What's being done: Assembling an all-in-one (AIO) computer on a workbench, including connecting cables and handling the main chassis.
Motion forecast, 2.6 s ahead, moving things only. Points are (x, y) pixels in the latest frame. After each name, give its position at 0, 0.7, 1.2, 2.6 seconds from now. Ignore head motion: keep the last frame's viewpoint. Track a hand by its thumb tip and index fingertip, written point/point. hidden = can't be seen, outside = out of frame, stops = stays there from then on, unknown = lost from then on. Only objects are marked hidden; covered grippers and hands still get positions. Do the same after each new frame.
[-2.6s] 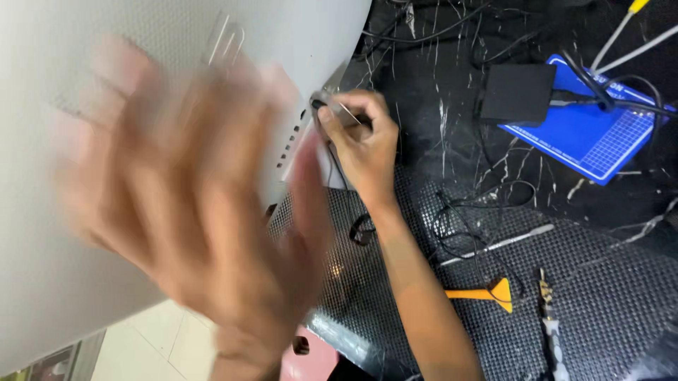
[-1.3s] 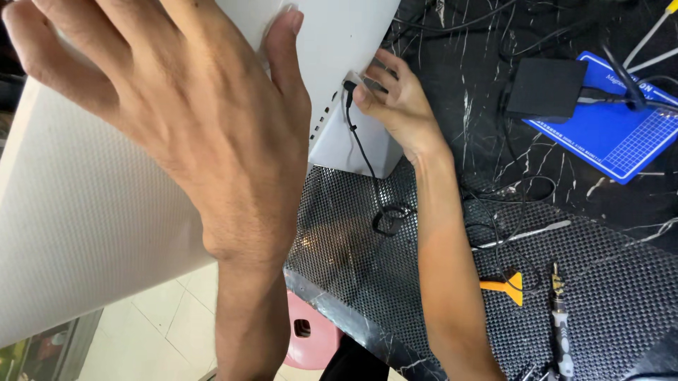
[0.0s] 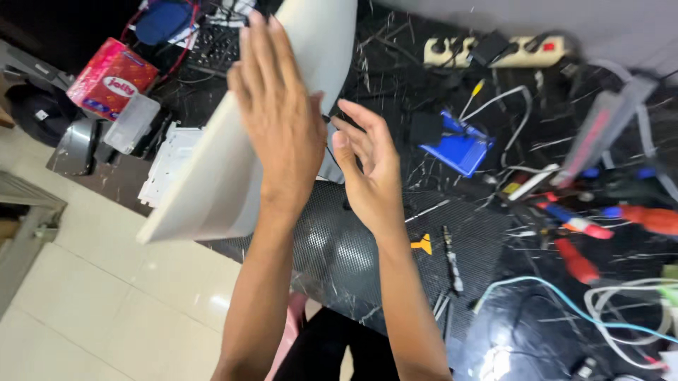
left hand: (310, 93)/(266, 17) (161, 304)/(158, 239) (60, 168)/(70, 115) (211, 28)/(214, 14)
right hand: (336, 135)/(344, 107) outside/(113, 295) outside/(37, 146) (138, 8)/(157, 3)

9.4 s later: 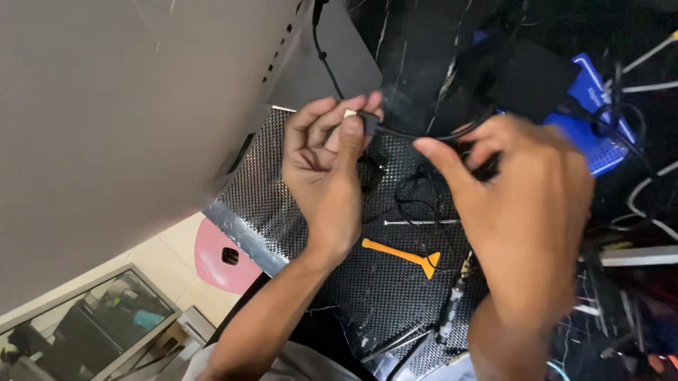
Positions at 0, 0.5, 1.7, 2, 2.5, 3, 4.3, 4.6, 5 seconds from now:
black HDMI-to-VGA adapter cable: (424, 135) (401, 114) (329, 38) (329, 36) (324, 36) (314, 38) (325, 88) stops
left hand: (348, 121)/(331, 100) (362, 133)/(291, 101) (331, 126)/(317, 102) (318, 144)/(278, 118) (292, 86)/(301, 66) (280, 76)/(300, 59) (321, 147)/(302, 114) (352, 203)/(358, 170) (345, 253)/(366, 222)
right hand: (416, 149)/(445, 162) (374, 116)/(375, 109) (314, 44)/(320, 38) (314, 44)/(321, 39) (312, 51)/(318, 42) (303, 52)/(313, 40) (357, 158)/(352, 73) (395, 216)/(414, 155) (307, 283)/(337, 233)

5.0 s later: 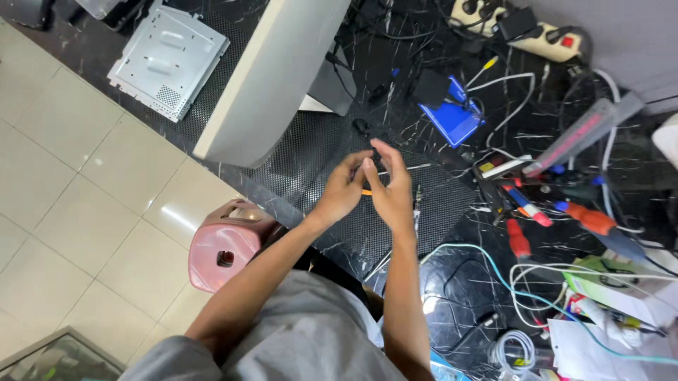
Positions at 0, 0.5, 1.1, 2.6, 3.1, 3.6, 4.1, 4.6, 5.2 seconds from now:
black wired USB mouse: hidden hidden hidden outside outside (240, 40) (371, 234) (340, 228) (299, 182)
left hand: (367, 169)/(374, 154) (274, 244)/(285, 189) outside outside outside (211, 73)/(260, 5) (366, 261)/(377, 209) (347, 243)/(360, 207) (321, 186)/(310, 159)
right hand: (362, 166)/(371, 143) (325, 205)/(343, 165) (339, 39)/(348, 42) outside outside (259, 134)/outside (389, 223)/(375, 186) (364, 227)/(362, 227) (369, 222)/(380, 193)

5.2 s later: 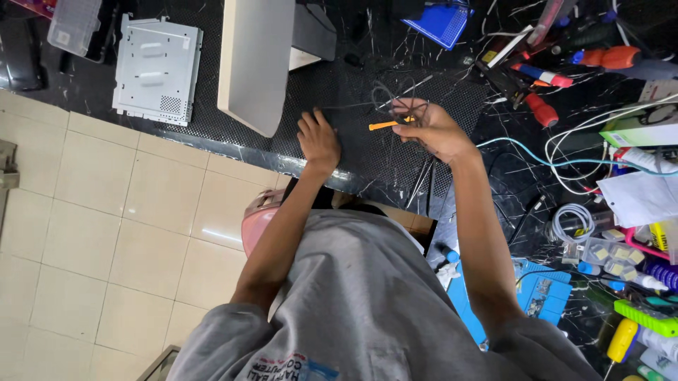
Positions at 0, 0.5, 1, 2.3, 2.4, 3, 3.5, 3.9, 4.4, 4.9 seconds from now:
black wired USB mouse: (316, 129) (320, 129) (319, 128) (327, 132) (330, 136) (321, 137) (322, 131) stops
left hand: (336, 131)/(317, 109) (338, 132)/(309, 106) (379, 102)/(394, 95) (300, 116)/(304, 106) (296, 112)/(313, 103) (277, 116)/(283, 97) (282, 101)/(287, 94) (281, 99)/(286, 100) (292, 99)/(312, 79) (325, 115)/(351, 109)
right hand: (394, 133)/(394, 105) (436, 112)/(422, 85) (411, 123)/(409, 73) (323, 15)/outside (321, 17)/(323, 1) (320, 16)/(322, 13) (320, 7)/outside (319, 3)/outside (323, 25)/(335, 6) (321, 120)/(330, 96)

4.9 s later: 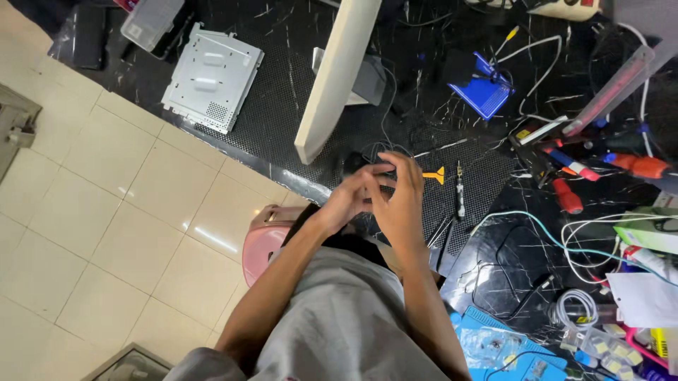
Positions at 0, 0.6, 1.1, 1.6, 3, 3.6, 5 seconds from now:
thick black power cord: hidden hidden outside outside outside outside (224, 21)
left hand: (367, 167)/(390, 165) (275, 180)/(288, 181) (207, 3)/outside outside outside outside outside
right hand: (367, 174)/(381, 155) (333, 218)/(336, 207) (220, 124)/(231, 114) (210, 30)/(231, 31) (233, 49)/(249, 58) (212, 29)/(227, 37) outside

